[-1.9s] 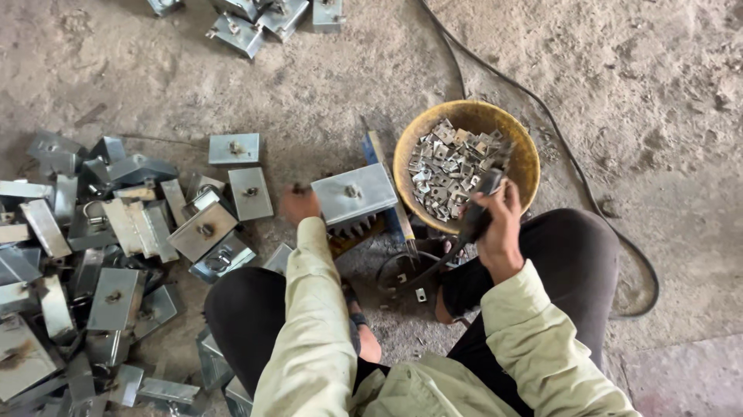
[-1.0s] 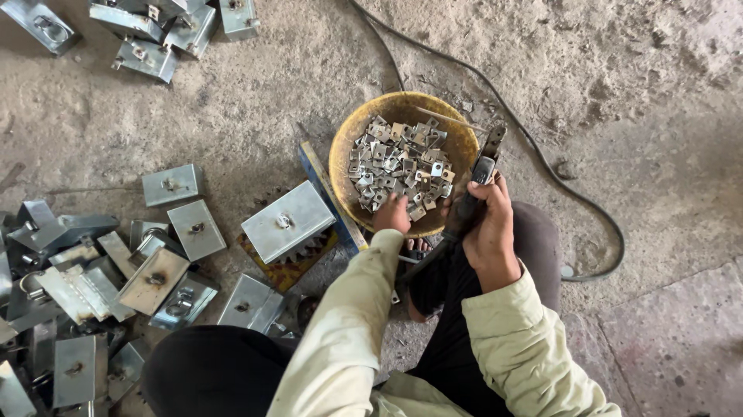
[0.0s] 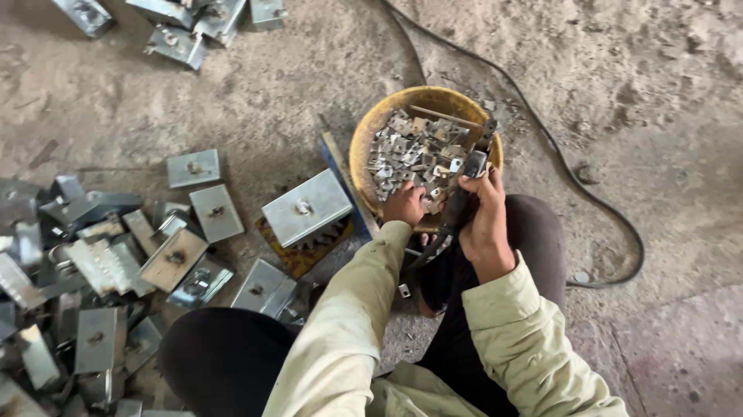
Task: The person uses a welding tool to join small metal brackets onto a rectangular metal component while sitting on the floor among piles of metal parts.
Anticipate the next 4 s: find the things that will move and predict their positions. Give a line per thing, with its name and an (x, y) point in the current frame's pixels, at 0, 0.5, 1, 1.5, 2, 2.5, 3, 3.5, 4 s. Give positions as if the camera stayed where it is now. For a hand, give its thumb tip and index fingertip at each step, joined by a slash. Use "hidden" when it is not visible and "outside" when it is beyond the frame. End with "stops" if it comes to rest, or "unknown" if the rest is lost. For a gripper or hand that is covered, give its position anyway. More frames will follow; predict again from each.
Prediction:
welding electrode holder: (472, 169) (383, 214) (333, 256) (331, 265) (333, 263) (333, 265) (323, 271) (321, 272) (353, 235)
left hand: (422, 198)/(422, 193) (295, 254)/(300, 251) (294, 247)/(294, 246) (288, 247)/(288, 246) (290, 245)/(289, 243) (290, 244)/(291, 243) stops
right hand: (466, 181)/(470, 166) (371, 225)/(390, 203) (321, 289)/(340, 245) (318, 298)/(335, 248) (323, 295)/(340, 244) (322, 295)/(339, 245) (315, 296)/(326, 247) (319, 297)/(323, 247) (354, 236)/(353, 219)

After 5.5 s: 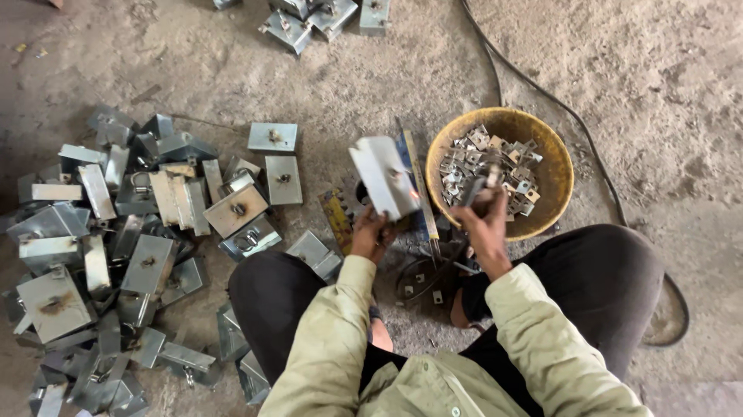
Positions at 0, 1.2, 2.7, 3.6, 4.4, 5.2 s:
welding electrode holder: (479, 189) (418, 227) (459, 201) (440, 199) (428, 202) (406, 222)
rectangular metal box with ring: (385, 177) (357, 174) (379, 181) stops
small metal bracket: hidden hidden hidden hidden (353, 208) (371, 210)
left hand: (384, 215)/(383, 204) (364, 210)/(363, 204) (407, 208)/(399, 209) (368, 218)/(364, 209) (353, 205)/(347, 207) (369, 213)/(372, 213)
right hand: (455, 210)/(485, 185) (409, 249)/(424, 196) (442, 221)/(478, 187) (426, 220)/(458, 186) (410, 219)/(448, 185) (390, 252)/(418, 204)

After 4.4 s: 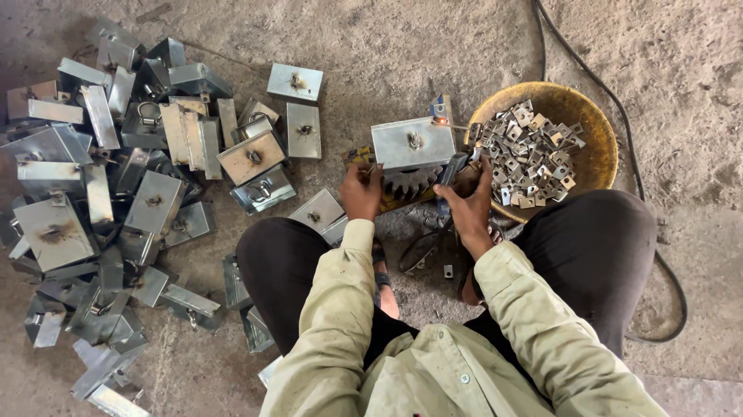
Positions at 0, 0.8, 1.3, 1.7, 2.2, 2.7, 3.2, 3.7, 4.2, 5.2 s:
welding electrode holder: (457, 171) (434, 190) (427, 193) (431, 204) (427, 203) (425, 204) (423, 203) (427, 199) (457, 176) (484, 183)
small metal bracket: (439, 111) (439, 111) (439, 111) (439, 111) (439, 111) (439, 111) (439, 111) (439, 111) (439, 111) (419, 114)
small metal bracket: (374, 169) (388, 174) (388, 172) (388, 171) (387, 170) (387, 170) (387, 171) (388, 171) (378, 173) (417, 199)
left hand: (375, 166)/(368, 168) (386, 177)/(388, 177) (386, 176)/(388, 181) (382, 176)/(381, 177) (382, 176)/(379, 177) (383, 177)/(377, 179) (381, 178)/(380, 180) (380, 182)/(376, 184) (358, 158)/(348, 156) (383, 181)/(385, 172)
right hand: (437, 188)/(481, 155) (413, 220)/(449, 172) (410, 226)/(442, 180) (412, 231)/(443, 190) (410, 230)/(440, 189) (409, 226)/(438, 185) (408, 226)/(433, 183) (415, 219)/(447, 177) (433, 193)/(472, 166) (460, 199)/(504, 170)

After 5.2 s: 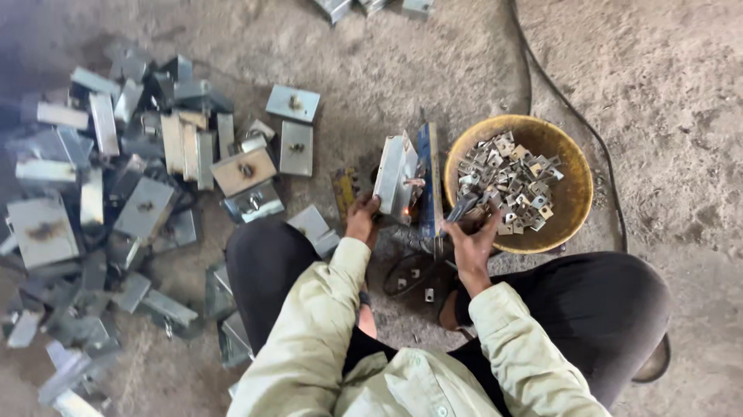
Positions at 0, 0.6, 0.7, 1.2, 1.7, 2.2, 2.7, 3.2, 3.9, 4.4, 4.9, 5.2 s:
welding electrode holder: (467, 206) (449, 217) (450, 219) (441, 221) (439, 222) (441, 221) (439, 221) (480, 200) (480, 219) (475, 214) (471, 200) (465, 207)
rectangular metal box with ring: (397, 177) (378, 173) (382, 171) (383, 162) (383, 156) (388, 160) (384, 160) (382, 165) outside hidden hidden hidden
rectangular metal box with ring: hidden hidden hidden hidden hidden hidden hidden hidden hidden (269, 314) (279, 303) (285, 294)
small metal bracket: (405, 137) (348, 143) (349, 144) (358, 129) hidden hidden hidden hidden hidden hidden hidden hidden
left hand: (373, 200)/(376, 191) (372, 200)/(373, 192) (371, 200)/(371, 190) (377, 192)/(375, 181) (378, 193)/(374, 183) (380, 190)/(379, 185) (380, 190)/(377, 183) (378, 195)/(377, 192) outside (239, 328)/(234, 322) (247, 321)/(239, 327) (257, 298)/(255, 303)
right hand: (443, 220)/(487, 195) (428, 240)/(471, 205) (427, 243)/(467, 205) (425, 244)/(454, 201) (425, 243)/(453, 200) (429, 241)/(457, 200) (427, 242)/(453, 198) (455, 219)/(502, 190) (457, 233)/(500, 202) (455, 234)/(493, 200) (455, 222)/(487, 189) (448, 223)/(483, 191)

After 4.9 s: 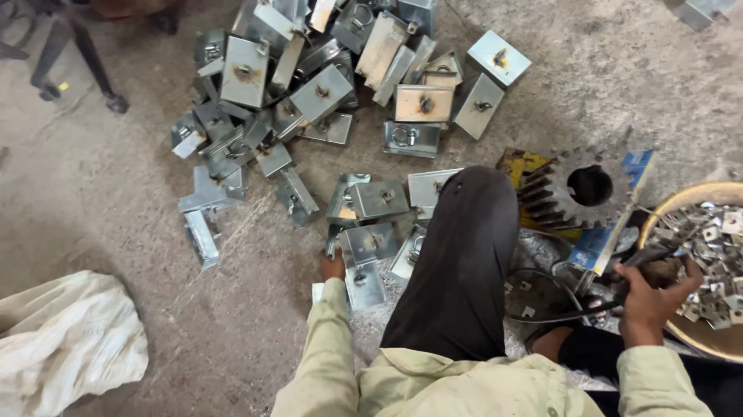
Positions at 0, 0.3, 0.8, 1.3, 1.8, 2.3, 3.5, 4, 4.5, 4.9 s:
welding electrode holder: (654, 259) (643, 263) (673, 268) (707, 270) outside outside (711, 287) (600, 244) (584, 243) (584, 244)
rectangular metal box with ring: (369, 243) (380, 239) (503, 83) (554, 169) (597, 186) stops
left hand: (340, 243)/(328, 243) (359, 229)/(353, 232) (483, 91)/(480, 94) (519, 151)/(516, 156) (644, 249)/(656, 243) (622, 281)/(640, 269) (532, 199)/(526, 192) (528, 203)/(523, 204) stops
right hand: (618, 271)/(680, 259) (611, 268)/(676, 259) (639, 268)/(707, 266) (669, 271)/(735, 272) outside outside (699, 288)/(739, 292) (563, 262)/(624, 246) (552, 262)/(609, 241) (551, 263)/(605, 241)

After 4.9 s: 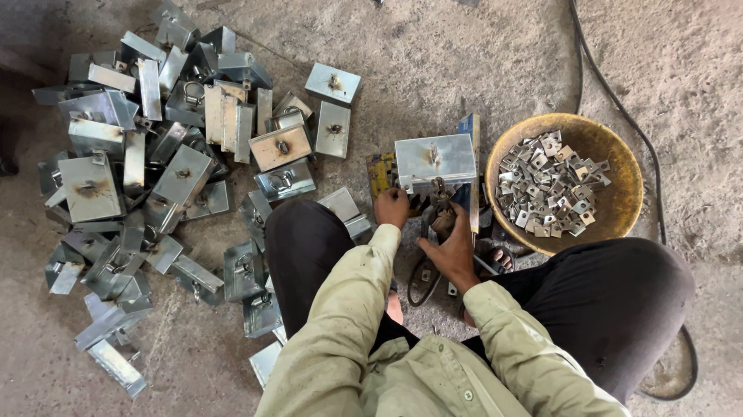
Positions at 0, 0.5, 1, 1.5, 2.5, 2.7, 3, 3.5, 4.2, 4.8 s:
welding electrode holder: (438, 213) (436, 217) (435, 218) (436, 219) (491, 198) (505, 199) (508, 197) (468, 201) stops
rectangular metal box with ring: (435, 159) (435, 159) (435, 159) (435, 159) (425, 154) (422, 158) (438, 159) (407, 148) stops
small metal bracket: (406, 185) hidden hidden hidden (403, 190) (424, 199) (443, 202) hidden hidden hidden
left hand: (403, 190)/(402, 192) (405, 191)/(405, 194) (405, 194)/(398, 196) (406, 191)/(399, 191) (378, 134)/(376, 143) (375, 161)/(381, 169) (406, 175)/(410, 168) (394, 176)/(391, 170) stops
right hand: (420, 240)/(452, 203) (418, 240)/(442, 204) (419, 238)/(443, 202) (420, 240)/(447, 201) (464, 211)/(509, 190) (480, 207)/(524, 192) (483, 203)/(528, 188) (447, 224)/(488, 188) (441, 222)/(468, 181) (445, 222)/(475, 182)

